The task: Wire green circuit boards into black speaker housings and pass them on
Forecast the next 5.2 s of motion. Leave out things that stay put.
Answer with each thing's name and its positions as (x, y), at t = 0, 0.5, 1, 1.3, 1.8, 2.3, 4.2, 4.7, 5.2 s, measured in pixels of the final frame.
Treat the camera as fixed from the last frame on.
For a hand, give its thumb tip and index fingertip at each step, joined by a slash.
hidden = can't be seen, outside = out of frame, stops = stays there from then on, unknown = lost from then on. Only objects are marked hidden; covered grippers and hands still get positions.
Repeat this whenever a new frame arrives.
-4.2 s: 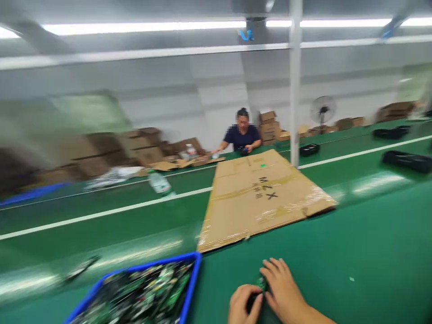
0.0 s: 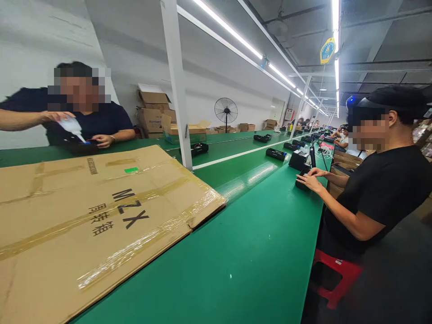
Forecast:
black speaker housing: hidden hidden hidden hidden hidden hidden (78, 196) (85, 200) (69, 245)

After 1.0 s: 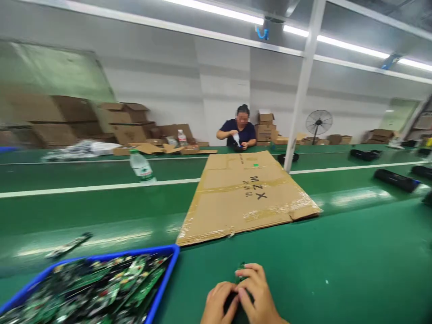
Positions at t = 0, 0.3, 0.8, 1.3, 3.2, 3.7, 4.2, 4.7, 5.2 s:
green circuit board: (240, 274) (239, 277) (238, 279) (238, 279) hidden hidden (235, 272) (229, 277) (208, 268)
black speaker housing: hidden hidden hidden hidden (241, 171) (242, 173) (241, 193) (242, 209) (274, 264)
right hand: (241, 289)/(237, 288) (241, 287)/(235, 279) (241, 289)/(234, 281) (240, 290)/(234, 282) (244, 194)/(242, 182) (242, 192)/(242, 184) (242, 210)/(243, 208) (252, 206)/(249, 208) (277, 275)/(279, 277)

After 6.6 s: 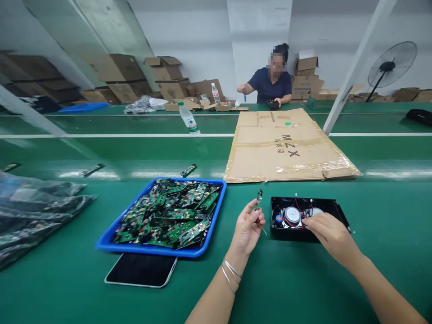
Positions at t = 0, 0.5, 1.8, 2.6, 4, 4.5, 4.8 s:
green circuit board: (259, 202) (256, 204) (264, 209) (269, 207) (270, 210) (286, 221) (301, 217)
left hand: (261, 212)/(257, 201) (254, 205)/(262, 201) (258, 207)/(263, 203) (265, 214)/(269, 202) (270, 219)/(265, 202) (297, 227)/(288, 212) (313, 219)/(304, 210)
right hand: (310, 225)/(303, 225) (285, 222)/(287, 219) (292, 199)/(288, 204) (275, 212)/(276, 222) (274, 210)/(271, 215) (313, 200)/(316, 205) (307, 205)/(306, 207)

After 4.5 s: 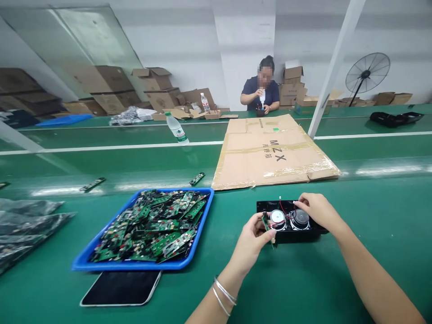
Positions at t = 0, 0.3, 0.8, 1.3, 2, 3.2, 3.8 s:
green circuit board: (268, 226) (282, 220) (274, 204) (277, 204) (277, 203) (273, 204) (278, 206)
left hand: (277, 230)/(271, 216) (292, 221)/(286, 213) (280, 205)/(276, 197) (281, 205)/(279, 197) (278, 205)/(279, 197) (277, 206)/(272, 202) (278, 210)/(278, 204)
right hand: (296, 203)/(300, 208) (292, 208)/(291, 210) (287, 205)/(287, 210) (284, 213)/(288, 219) (282, 214)/(285, 215) (285, 217)/(285, 219) (283, 214)/(286, 219)

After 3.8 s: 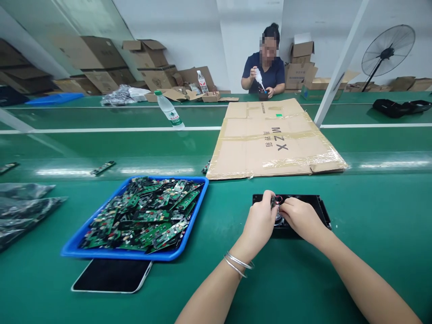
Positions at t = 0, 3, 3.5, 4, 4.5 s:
green circuit board: hidden (238, 164) (232, 161) (232, 162) (226, 160)
black speaker housing: hidden (267, 125) (264, 134) (262, 162) (269, 196)
left hand: (275, 206)/(276, 200) (236, 166)/(233, 166) (232, 167)/(230, 167) (232, 167)/(230, 168) (227, 164)/(226, 164)
right hand: (280, 210)/(283, 216) (312, 229)/(311, 217) (266, 160)/(265, 156) (270, 156)/(267, 156) (284, 200)/(285, 203)

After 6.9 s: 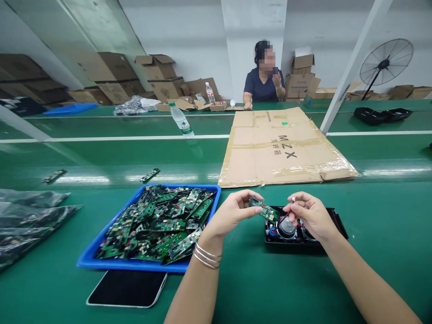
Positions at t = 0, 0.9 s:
green circuit board: (264, 211) (272, 227)
left hand: (264, 210)/(263, 201) (281, 216)/(281, 208)
right hand: (291, 205)/(289, 202) (279, 221)/(281, 231)

